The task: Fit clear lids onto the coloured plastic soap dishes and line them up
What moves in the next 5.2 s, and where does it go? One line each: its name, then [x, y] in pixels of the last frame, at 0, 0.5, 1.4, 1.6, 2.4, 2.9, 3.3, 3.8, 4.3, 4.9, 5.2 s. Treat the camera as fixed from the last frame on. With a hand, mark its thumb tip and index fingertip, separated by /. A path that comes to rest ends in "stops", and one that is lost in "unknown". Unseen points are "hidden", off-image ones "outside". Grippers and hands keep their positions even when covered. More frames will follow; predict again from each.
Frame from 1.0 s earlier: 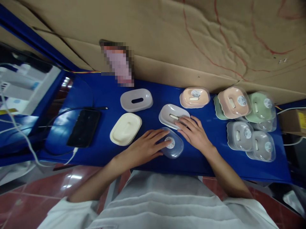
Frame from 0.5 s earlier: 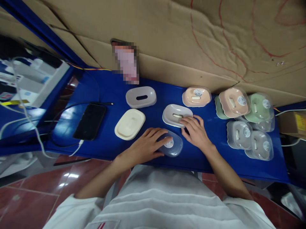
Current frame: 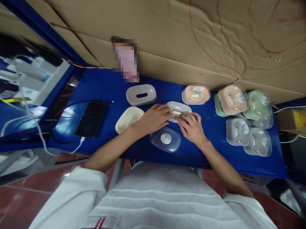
grey soap dish with cream base: [178, 113] [177, 112] [174, 113] [170, 114] [170, 114] [173, 113] [172, 115] [172, 114] [203, 113] stops
clear lid with round sticker: [165, 139] [167, 137] [174, 111] [168, 111] [170, 112] [173, 112] [172, 113] [172, 112] [204, 111] stops
clear lid with round sticker: [165, 141] [165, 141] [165, 141] [165, 141] [165, 141] [165, 141] [165, 141] [165, 141] [168, 134] [174, 119] [177, 114]
cream soap dish base: [130, 120] [130, 120] [130, 120] [130, 120] [130, 120] [130, 120] [130, 120] [130, 120] [130, 120] [142, 129] [160, 136]
left hand: [168, 122]/[174, 118] [160, 153]/[164, 131] [158, 138]/[161, 124] [165, 126]/[171, 110] [147, 91]/[136, 69] [141, 83]/[129, 66] [163, 122]/[170, 111] [163, 123]/[169, 113] [164, 144]/[170, 133] [143, 140]/[150, 134] [159, 146]/[166, 142]
right hand: [180, 124]/[174, 117] [166, 156]/[161, 137] [183, 123]/[179, 112] [184, 124]/[177, 115] [177, 125]/[170, 115] [176, 126]/[175, 115] [177, 127]/[177, 112] [178, 126]/[176, 113] [182, 141]/[180, 125] [177, 132]/[176, 117] [176, 132]/[171, 119]

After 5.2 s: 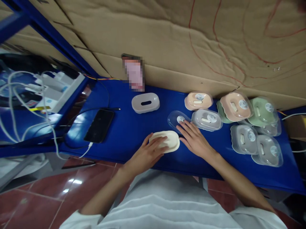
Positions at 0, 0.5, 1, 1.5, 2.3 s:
clear lid with round sticker: [180, 121] [178, 119] [178, 119] [178, 119] [165, 136]
cream soap dish base: [164, 142] [168, 144] [165, 151] [164, 150] [165, 146]
grey slotted soap dish tray: [145, 103] [146, 102] [165, 138] stops
left hand: [162, 152]/[169, 148] [146, 120]/[147, 109] [154, 150]/[161, 149] [159, 154]/[164, 151] [155, 147]/[159, 139]
right hand: [180, 139]/[175, 126] [174, 156]/[168, 145] [175, 156]/[174, 143] [179, 145]/[170, 138] [177, 149]/[169, 142]

